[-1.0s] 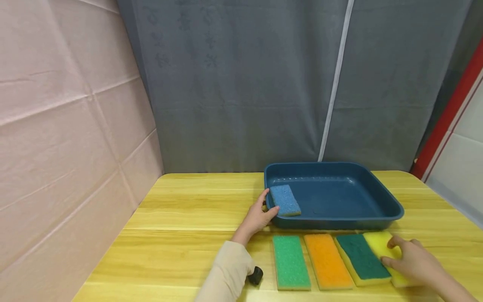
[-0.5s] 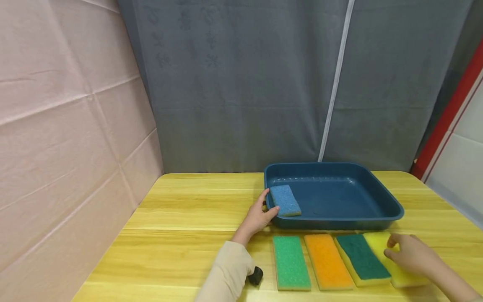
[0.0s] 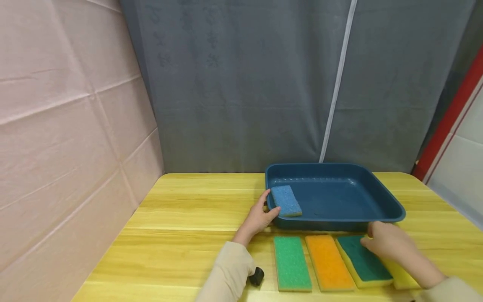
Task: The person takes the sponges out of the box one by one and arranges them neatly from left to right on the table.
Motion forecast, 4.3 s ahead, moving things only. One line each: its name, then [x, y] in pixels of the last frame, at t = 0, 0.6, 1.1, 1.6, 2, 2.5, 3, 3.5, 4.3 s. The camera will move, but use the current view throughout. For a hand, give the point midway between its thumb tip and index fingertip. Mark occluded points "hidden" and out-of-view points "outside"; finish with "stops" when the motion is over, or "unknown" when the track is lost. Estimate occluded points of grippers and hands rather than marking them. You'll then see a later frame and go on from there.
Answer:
blue-topped sponge: [286, 201] [286, 201] [285, 200] [285, 201] [285, 200] [285, 201] [290, 200] [297, 199] [311, 197]
right hand: [369, 243] [312, 217] [286, 204] [282, 207] [281, 207] [281, 206] [286, 205] [294, 205] [311, 207]

